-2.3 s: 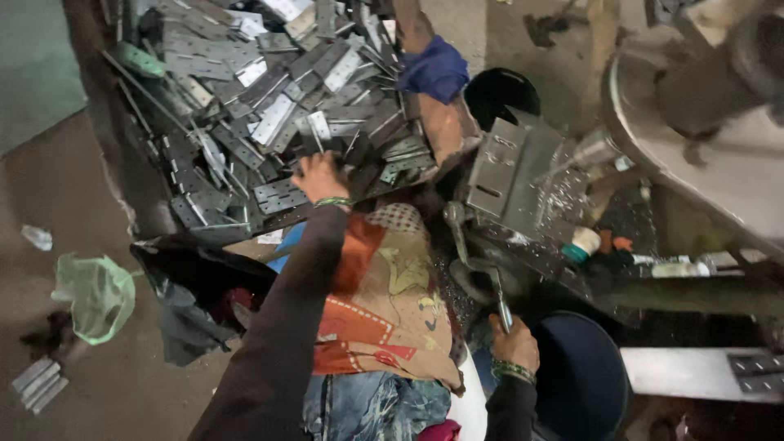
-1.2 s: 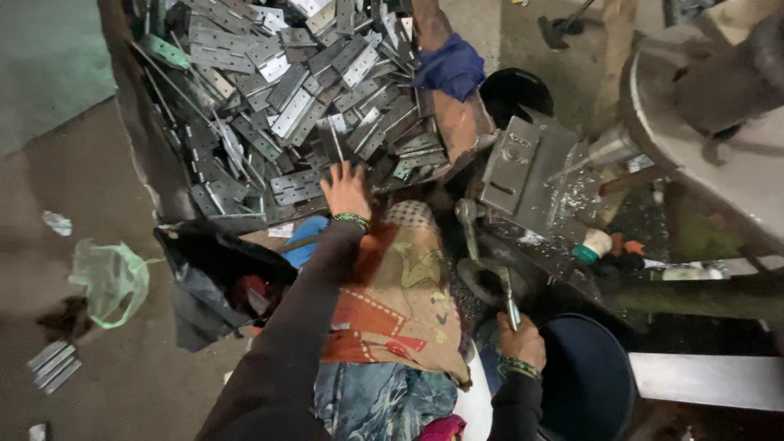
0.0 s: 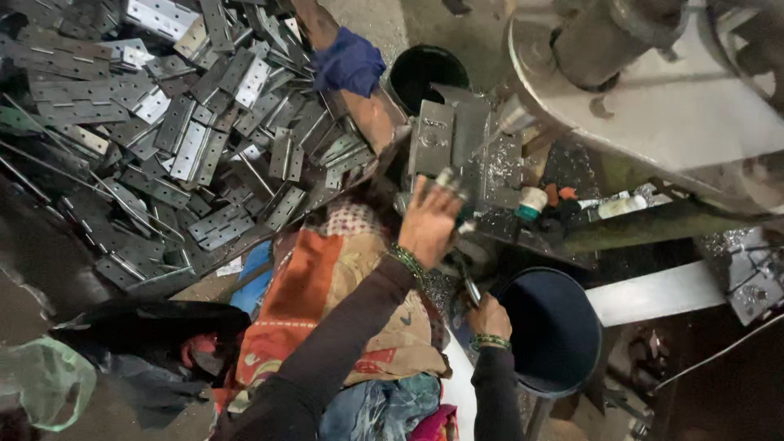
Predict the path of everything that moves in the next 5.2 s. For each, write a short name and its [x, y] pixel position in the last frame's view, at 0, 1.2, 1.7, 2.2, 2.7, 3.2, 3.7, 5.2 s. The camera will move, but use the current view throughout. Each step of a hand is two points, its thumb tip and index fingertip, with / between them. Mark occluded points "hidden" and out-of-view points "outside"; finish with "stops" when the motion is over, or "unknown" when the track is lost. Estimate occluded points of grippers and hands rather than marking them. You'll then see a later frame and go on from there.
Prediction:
steel hinge: [456, 190] [465, 158] [461, 155] [461, 142] [460, 130] [462, 145] [475, 187] [462, 150]
left hand: [455, 231]/[462, 200] [465, 190]/[464, 170] [458, 187]/[459, 166] [455, 174]/[454, 154] [463, 162]/[458, 135] [469, 201]/[456, 158] [459, 204]/[477, 187] [458, 181]/[461, 159]

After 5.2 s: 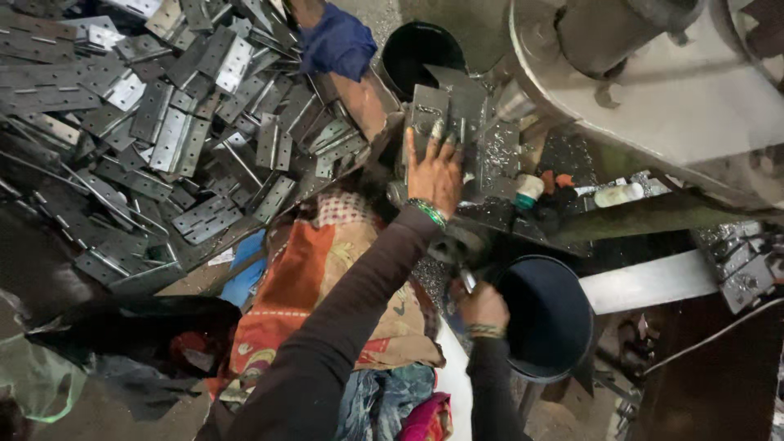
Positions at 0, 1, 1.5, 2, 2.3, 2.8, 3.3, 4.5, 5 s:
metal drill press lever: [467, 279] [477, 273] [479, 266] [464, 274] [479, 270] [478, 263] [476, 266] [482, 264] [471, 276]
steel hinge: [461, 137] [461, 119] [460, 116] [463, 116] [469, 91] hidden hidden hidden hidden
steel hinge: [273, 145] [273, 145] [273, 145] [273, 145] [273, 145] [273, 145] [242, 134] [457, 167] [460, 151]
left hand: [457, 170]/[460, 146] [455, 165]/[455, 137] [455, 170]/[452, 152] [456, 173]/[452, 156] [465, 142]/[462, 122] [309, 172]/[293, 143] [255, 126]/[251, 122] [455, 193]/[458, 172] [455, 188]/[453, 168]
right hand: [461, 285]/[473, 287] [470, 286]/[484, 288] [473, 278]/[487, 278] [456, 284]/[469, 291] [468, 274]/[484, 275] [467, 271]/[484, 271] [466, 274]/[481, 275] [472, 272]/[489, 273] [461, 288]/[478, 294]

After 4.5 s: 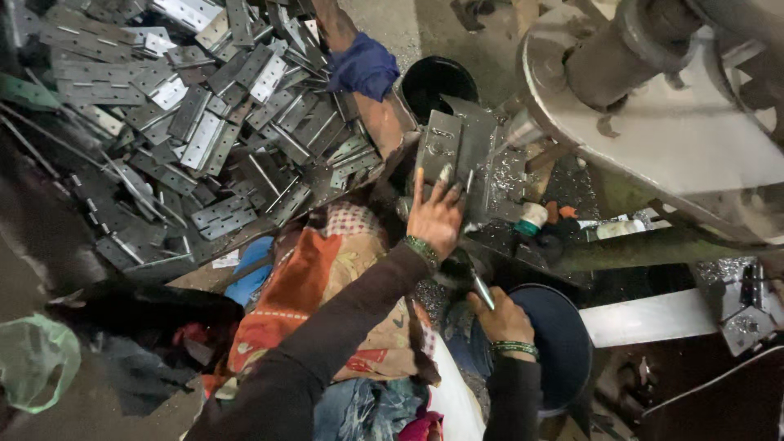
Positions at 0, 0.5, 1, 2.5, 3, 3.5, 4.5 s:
metal drill press lever: [481, 289] [470, 302] [461, 303] [476, 301] [472, 297] [467, 290] [475, 288]
steel hinge: [464, 191] [469, 178] [469, 179] [472, 147] [473, 147] [459, 209] [460, 180]
left hand: [460, 216]/[464, 197] [460, 212]/[460, 193] [463, 213]/[465, 191] [466, 177]/[468, 153] [467, 184]/[469, 151] [454, 219]/[467, 216] [458, 210]/[457, 195]
right hand: [471, 296]/[488, 299] [459, 313]/[476, 321] [454, 309]/[472, 320] [467, 311]/[480, 317] [462, 307]/[478, 309] [458, 296]/[473, 296] [468, 299]/[481, 302]

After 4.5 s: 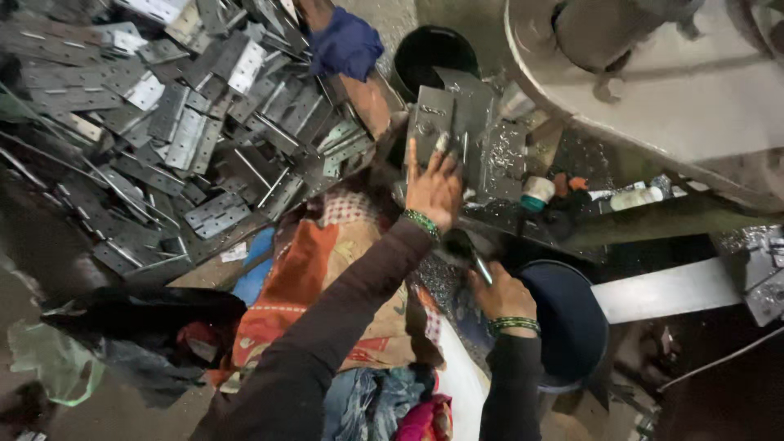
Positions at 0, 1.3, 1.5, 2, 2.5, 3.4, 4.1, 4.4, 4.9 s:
metal drill press lever: [483, 268] [466, 280] [472, 279] [469, 278] [471, 278] [479, 280] [476, 268] stops
steel hinge: [459, 157] [468, 141] [465, 138] [467, 126] [470, 114] [470, 119] hidden hidden hidden
steel hinge: [251, 167] [251, 167] [251, 167] [251, 167] [251, 167] [251, 167] [251, 167] [244, 160] [350, 143]
left hand: [458, 189]/[457, 173] [462, 174]/[464, 149] [462, 180]/[461, 157] [459, 170]/[462, 145] [465, 151]/[465, 131] [460, 167]/[460, 158] [332, 194]/[322, 170] [274, 178]/[271, 164] [357, 153]/[344, 140]
right hand: [475, 280]/[490, 282] [461, 283]/[477, 297] [463, 287]/[479, 300] [459, 283]/[477, 295] [461, 279]/[477, 298] [469, 289]/[482, 288] [465, 278]/[481, 277] stops

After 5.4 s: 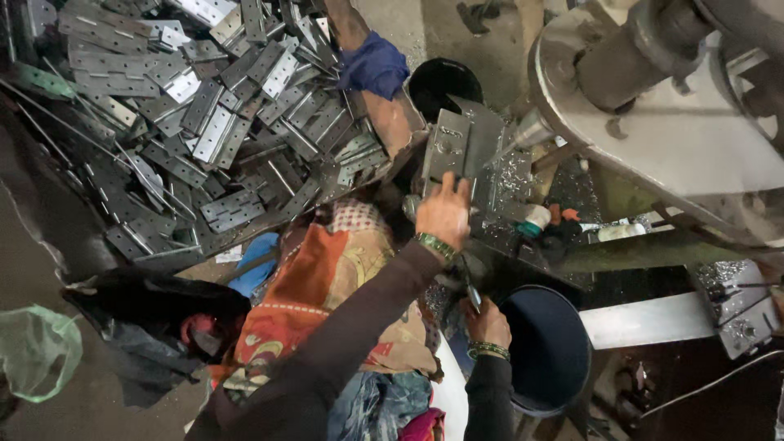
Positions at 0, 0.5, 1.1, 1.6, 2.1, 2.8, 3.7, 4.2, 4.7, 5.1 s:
metal drill press lever: [473, 295] [481, 301] [470, 304] [478, 304] [479, 304] [474, 288] [474, 293] [467, 304] [458, 302] [479, 300]
steel hinge: [463, 194] [474, 178] [478, 164] [479, 152] [481, 144] [473, 203] [471, 193] [472, 177] [474, 181] [475, 168]
left hand: [460, 214]/[464, 189] [476, 200]/[475, 184] [475, 194]/[475, 173] [476, 180]/[477, 159] [476, 172]/[477, 154] [467, 237]/[465, 205] [466, 215]/[467, 193] [466, 202]/[470, 180] [468, 212]/[467, 193] [471, 196]/[471, 178]
right hand: [464, 303]/[473, 303] [473, 311]/[487, 314] [462, 305]/[476, 314] [466, 309]/[482, 319] [465, 309]/[483, 320] [465, 294]/[479, 296] [465, 298]/[480, 296] [459, 307]/[474, 319] [453, 307]/[469, 317] [472, 310]/[486, 313]

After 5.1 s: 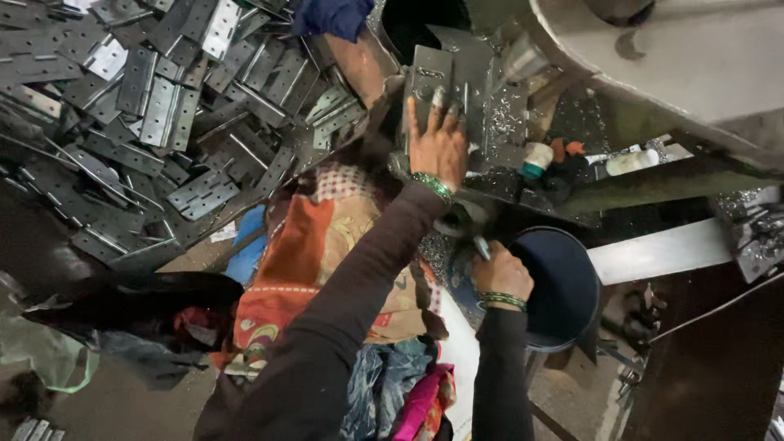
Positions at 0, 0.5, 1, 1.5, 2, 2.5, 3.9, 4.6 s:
metal drill press lever: [481, 247] [484, 248] [483, 247] [471, 249] [463, 245] [478, 243] [472, 243] [490, 235]
steel hinge: [462, 108] [465, 97] [464, 92] [465, 89] [472, 79] [449, 82] hidden hidden
steel hinge: [276, 169] [276, 169] [276, 169] [276, 169] [276, 169] hidden [453, 128] [465, 141]
left hand: [462, 140]/[461, 119] [461, 141]/[456, 126] [461, 136]/[459, 111] [458, 132]/[457, 110] [466, 124]/[463, 98] [455, 131]/[463, 105] [426, 131]/[445, 119] [465, 156]/[465, 131]
right hand: [475, 259]/[490, 260] [475, 255]/[494, 262] [473, 253]/[490, 257] [459, 256]/[476, 262] [451, 254]/[469, 263] [469, 250]/[482, 244] [464, 250]/[479, 248] [484, 242]/[499, 246]

